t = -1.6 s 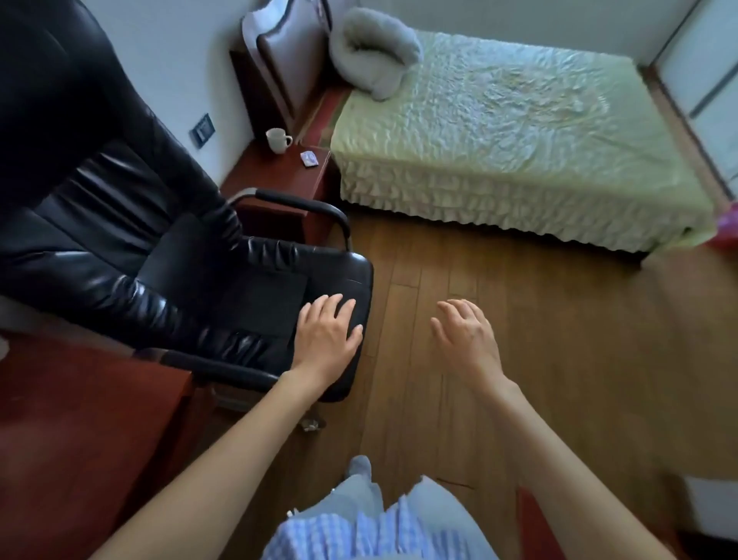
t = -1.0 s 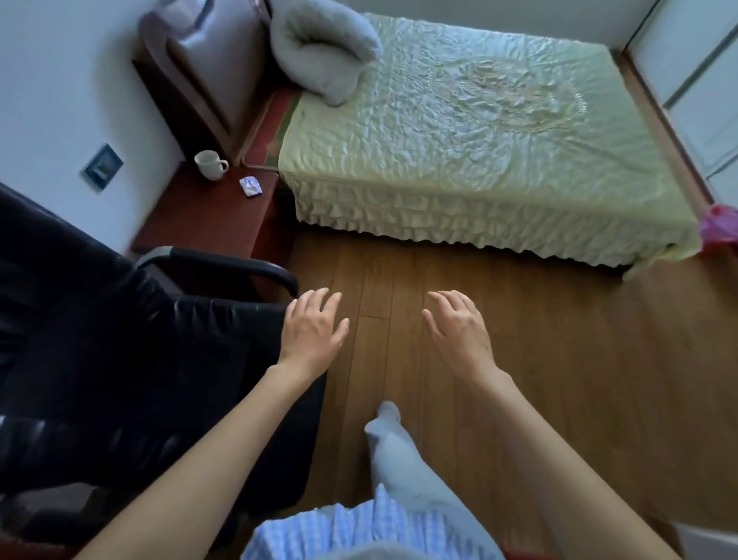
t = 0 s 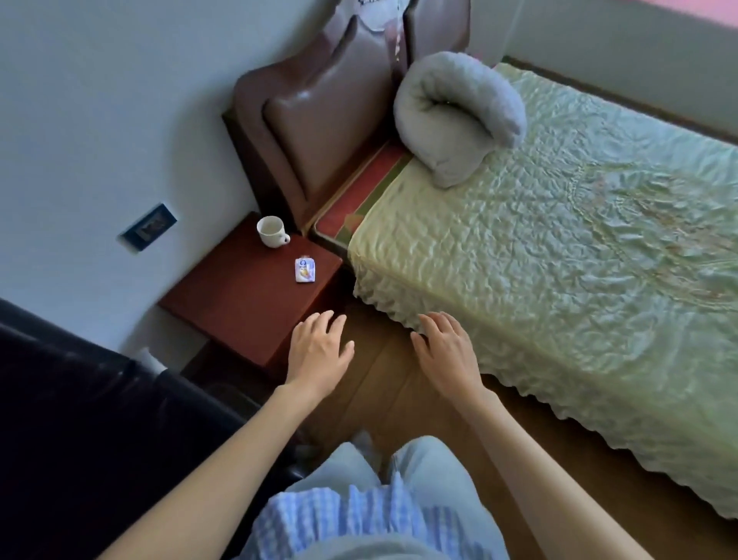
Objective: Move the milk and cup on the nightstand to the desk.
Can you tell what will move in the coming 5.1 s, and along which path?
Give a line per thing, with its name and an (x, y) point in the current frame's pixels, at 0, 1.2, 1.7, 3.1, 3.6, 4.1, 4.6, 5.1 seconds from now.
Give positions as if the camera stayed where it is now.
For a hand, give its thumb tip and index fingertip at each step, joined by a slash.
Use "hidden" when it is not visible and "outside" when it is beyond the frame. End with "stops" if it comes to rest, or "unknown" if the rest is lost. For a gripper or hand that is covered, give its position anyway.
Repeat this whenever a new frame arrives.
small purple and white milk pouch: (304, 269) (304, 269) (304, 269) (286, 267) (259, 247) (228, 254) (257, 332) outside
white ceramic mug: (272, 232) (272, 232) (272, 232) (271, 228) (299, 208) (277, 192) (260, 217) (272, 400)
left hand: (349, 339)/(340, 312) (302, 244)/(282, 241) (312, 270)/(290, 266) (289, 272)/(275, 266) (263, 250)/(245, 242) (237, 257)/(209, 250) (263, 331)/(228, 340) outside
right hand: (415, 331)/(421, 314) (331, 206)/(330, 208) (321, 235)/(319, 234) (279, 219)/(283, 222) (301, 195)/(304, 196) (279, 171)/(277, 170) (259, 190)/(254, 188) (269, 379)/(261, 379)

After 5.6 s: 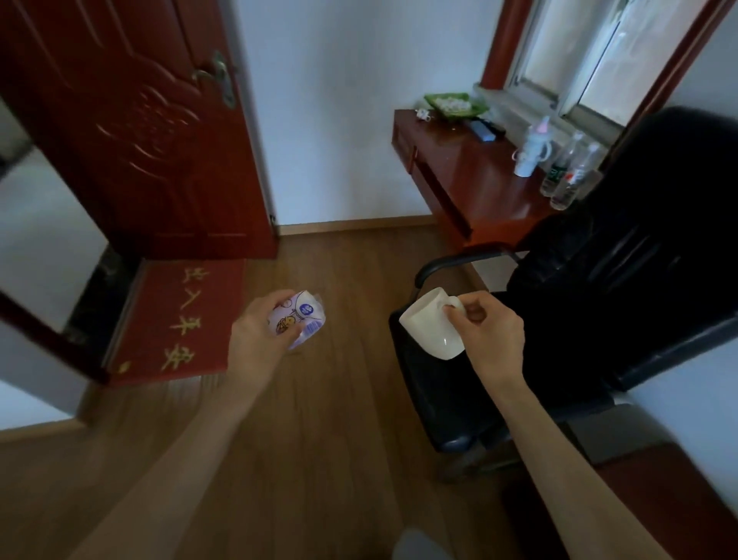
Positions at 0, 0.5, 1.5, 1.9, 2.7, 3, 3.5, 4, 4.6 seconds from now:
small purple and white milk pouch: (297, 318) (282, 250) (318, 137) (342, 132) (408, 111) (426, 113) (429, 126) stops
white ceramic mug: (434, 324) (381, 250) (374, 141) (382, 137) (433, 106) (446, 100) (452, 109) stops
left hand: (302, 325)/(295, 295) (285, 250)/(281, 232) (320, 134)/(318, 124) (343, 127)/(341, 120) (409, 103)/(410, 101) (425, 106)/(429, 103) (429, 119)/(432, 117) stops
right hand: (450, 306)/(454, 304) (388, 232)/(391, 230) (379, 131)/(382, 130) (387, 128)/(391, 128) (438, 102)/(439, 100) (452, 100)/(453, 97) (456, 111)/(459, 109) stops

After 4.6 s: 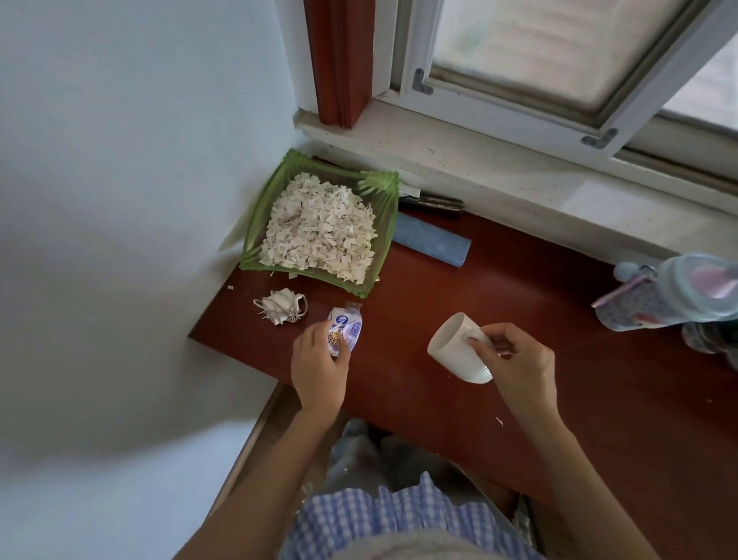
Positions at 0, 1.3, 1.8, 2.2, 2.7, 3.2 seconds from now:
white ceramic mug: (462, 348) (557, 332) (562, 360) (563, 324) (564, 275) (563, 270)
left hand: (345, 344)/(332, 327) (432, 384)/(431, 344) stops
right hand: (473, 341)/(475, 338) (575, 342)/(581, 348) (554, 398)/(563, 400) (553, 357)/(560, 362) (556, 300)/(561, 308) (552, 294)/(555, 303)

